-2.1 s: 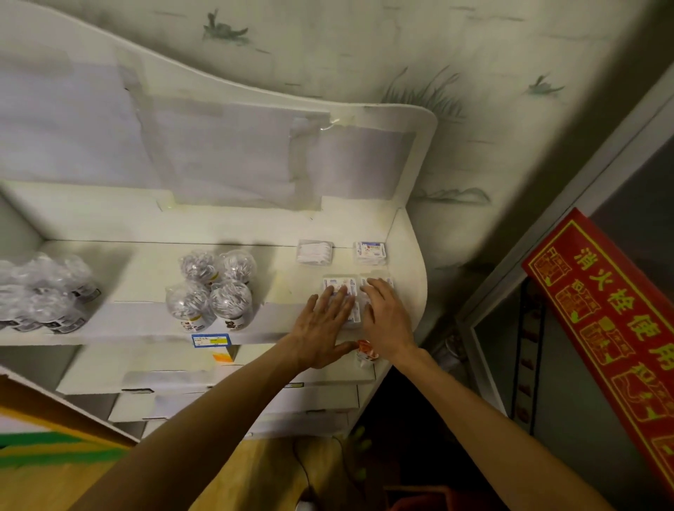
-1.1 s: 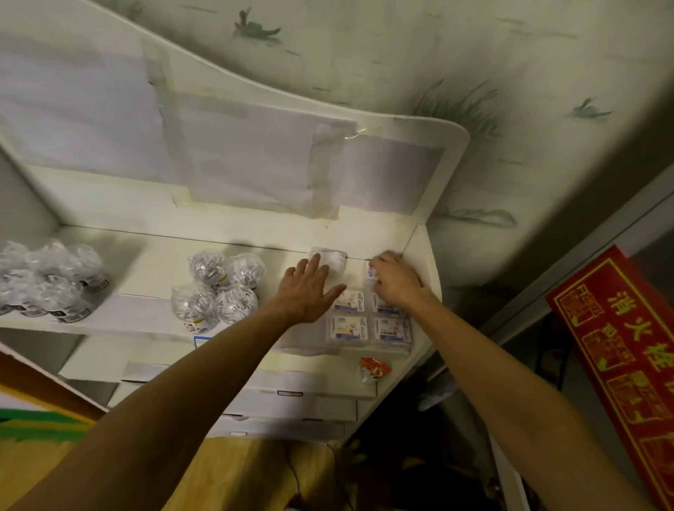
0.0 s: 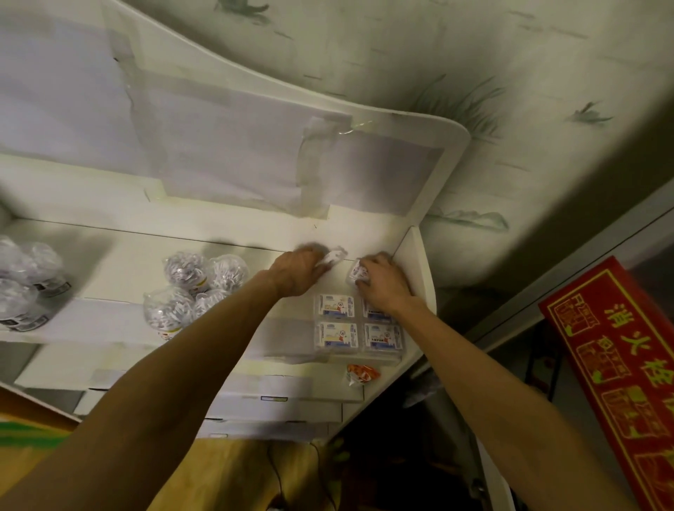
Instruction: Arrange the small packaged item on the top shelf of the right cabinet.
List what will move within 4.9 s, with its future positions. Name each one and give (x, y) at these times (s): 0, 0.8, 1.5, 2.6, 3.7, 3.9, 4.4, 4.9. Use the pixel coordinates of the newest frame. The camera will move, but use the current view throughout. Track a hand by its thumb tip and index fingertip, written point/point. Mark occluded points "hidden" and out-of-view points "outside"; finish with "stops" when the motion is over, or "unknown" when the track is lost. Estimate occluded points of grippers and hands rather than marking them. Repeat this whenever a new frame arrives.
small clear plastic box of floss picks: (331, 257) (318, 258) (304, 263) (317, 271) (335, 282) stops
small clear plastic box of floss picks: (363, 273) (364, 270) (372, 274) (365, 273) (373, 284) stops
left hand: (329, 263)/(327, 252) (314, 265)/(310, 243) (311, 263)/(291, 256) (351, 314)/(334, 275) (348, 319)/(337, 282) (349, 318)/(338, 281) (351, 318)/(345, 286) (350, 319)/(344, 285)
right hand: (359, 280)/(361, 260) (355, 281)/(365, 260) (357, 277)/(363, 276) (363, 284)/(372, 275) (345, 325)/(363, 289) stops

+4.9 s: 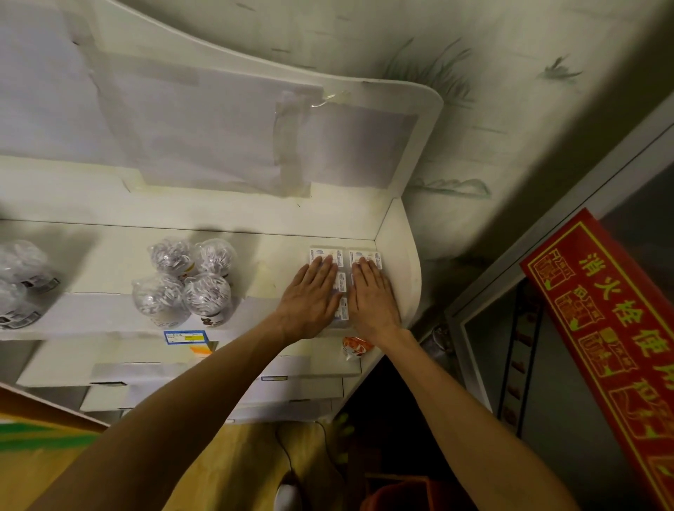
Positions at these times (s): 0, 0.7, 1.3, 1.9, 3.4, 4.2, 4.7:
left hand: (341, 293)/(333, 262) (341, 294)/(339, 264) (327, 304)/(316, 269) (330, 311)/(320, 275) (341, 287)/(326, 250) (335, 292)/(322, 258) (336, 291)/(323, 257)
right hand: (338, 299)/(356, 263) (344, 295)/(356, 264) (350, 317)/(363, 279) (345, 317)/(361, 280) (352, 283)/(363, 257) (338, 297)/(356, 259) (341, 294)/(357, 259)

